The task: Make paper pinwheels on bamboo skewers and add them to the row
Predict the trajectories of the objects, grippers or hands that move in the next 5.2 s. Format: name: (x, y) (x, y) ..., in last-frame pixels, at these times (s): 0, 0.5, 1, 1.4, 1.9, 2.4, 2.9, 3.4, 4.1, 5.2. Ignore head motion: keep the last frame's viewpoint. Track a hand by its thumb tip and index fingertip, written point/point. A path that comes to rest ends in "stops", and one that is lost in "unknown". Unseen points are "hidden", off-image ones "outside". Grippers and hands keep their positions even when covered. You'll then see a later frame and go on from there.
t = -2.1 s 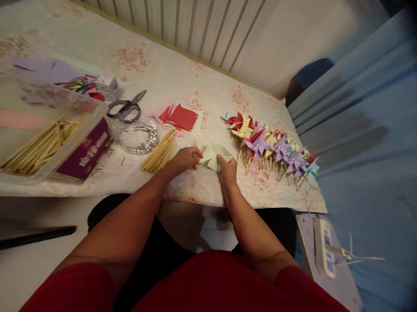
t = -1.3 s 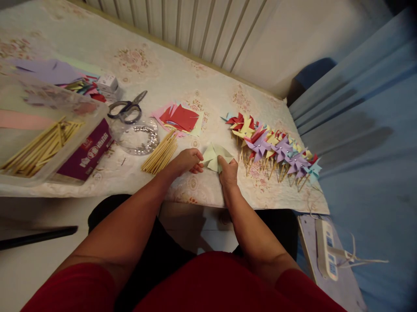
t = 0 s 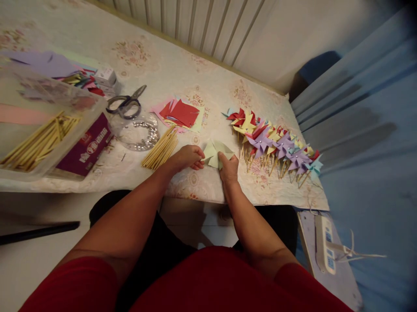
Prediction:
left hand: (203, 160)/(204, 158) (203, 162)/(204, 159) (205, 163)/(204, 160) (203, 162)/(205, 159) (205, 162)/(203, 159) (203, 162)/(203, 156) (203, 160)/(202, 161) (202, 162)/(201, 163) (202, 163)/(201, 163) (206, 152)/(200, 153)

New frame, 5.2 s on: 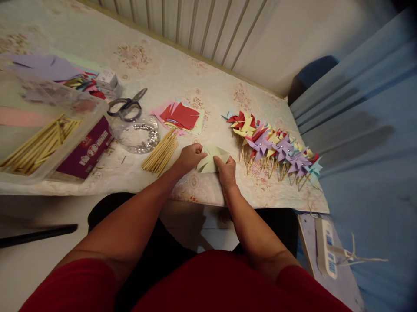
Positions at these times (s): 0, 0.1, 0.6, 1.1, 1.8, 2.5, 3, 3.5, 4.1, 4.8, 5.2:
left hand: (206, 155)/(200, 156) (205, 154)/(199, 155) (205, 153)/(199, 155) (204, 152)/(200, 153) (203, 151)/(200, 153) (203, 151)/(201, 152) (204, 151)/(201, 153) (204, 149)/(200, 153) (203, 150)/(200, 151) (201, 147)/(198, 152) (204, 152)/(198, 153)

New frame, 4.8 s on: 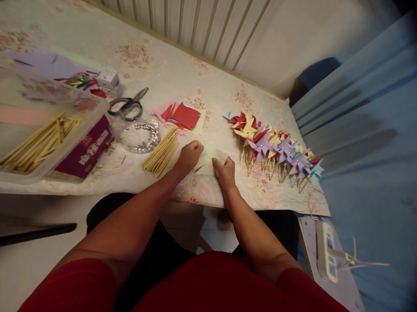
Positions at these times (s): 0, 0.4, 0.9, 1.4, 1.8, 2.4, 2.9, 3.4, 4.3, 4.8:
left hand: (201, 148)/(199, 153) (205, 153)/(199, 154) (206, 153)/(201, 155) (206, 152)/(200, 154) (206, 151)/(200, 154) (208, 151)/(201, 154) (209, 152)/(201, 153) (207, 150)/(200, 153) (208, 150)/(200, 153) (206, 147)/(200, 153)

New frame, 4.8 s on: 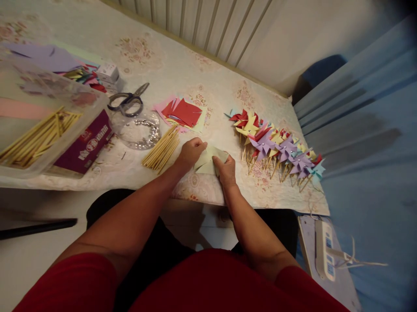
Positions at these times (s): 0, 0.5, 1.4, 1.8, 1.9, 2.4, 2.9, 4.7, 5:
left hand: (207, 144)/(201, 150) (209, 147)/(205, 156) (207, 156)/(207, 152) (207, 155)/(205, 153) (208, 155)/(205, 153) (209, 155)/(207, 153) (206, 156)/(204, 145) (211, 157)/(208, 158) (210, 157)/(208, 158)

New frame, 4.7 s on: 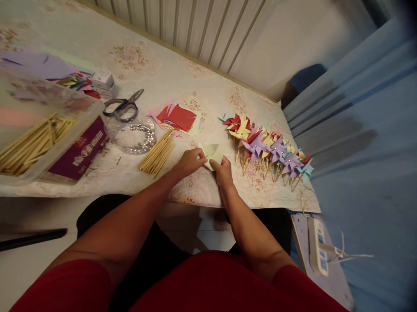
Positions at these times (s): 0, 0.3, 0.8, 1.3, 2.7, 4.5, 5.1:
pale green pinwheel paper: (211, 156) (211, 156) (211, 156) (211, 154) (203, 150) (206, 153) (206, 153)
left hand: (206, 160)/(203, 161) (205, 160)/(203, 161) (206, 160)/(203, 161) (208, 154)/(202, 146) (204, 152)/(201, 145) (208, 156)/(207, 150) (207, 155)/(208, 151)
right hand: (210, 160)/(211, 156) (210, 160)/(211, 157) (209, 159)/(210, 157) (212, 155)/(213, 152) (204, 152)/(206, 148) (209, 158)/(208, 162) (208, 156)/(208, 162)

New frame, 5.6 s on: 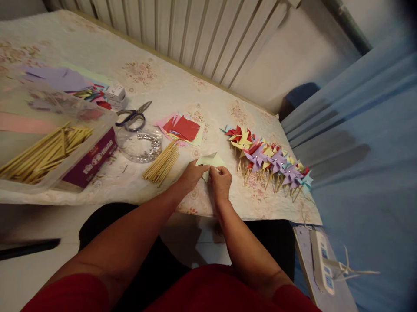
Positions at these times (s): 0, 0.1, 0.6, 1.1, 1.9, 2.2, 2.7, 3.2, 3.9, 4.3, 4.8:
pale green pinwheel paper: (210, 163) (210, 163) (215, 170) (215, 173) (216, 175) (216, 172) (215, 165) (210, 164) stops
left hand: (212, 167)/(211, 162) (211, 166)/(211, 161) (213, 172)/(217, 167) (211, 175)/(217, 171) (211, 177)/(211, 178) (214, 169)/(214, 169) (215, 166)/(214, 165) (209, 161)/(205, 164) stops
right hand: (212, 167)/(212, 172) (212, 167)/(212, 172) (223, 166)/(221, 169) (214, 173)/(213, 169) (213, 173)/(212, 169) (215, 170)/(213, 166) (217, 161)/(218, 158) (211, 162)/(210, 159) (222, 168)/(221, 168) (211, 177)/(210, 170) (213, 176)/(210, 169)

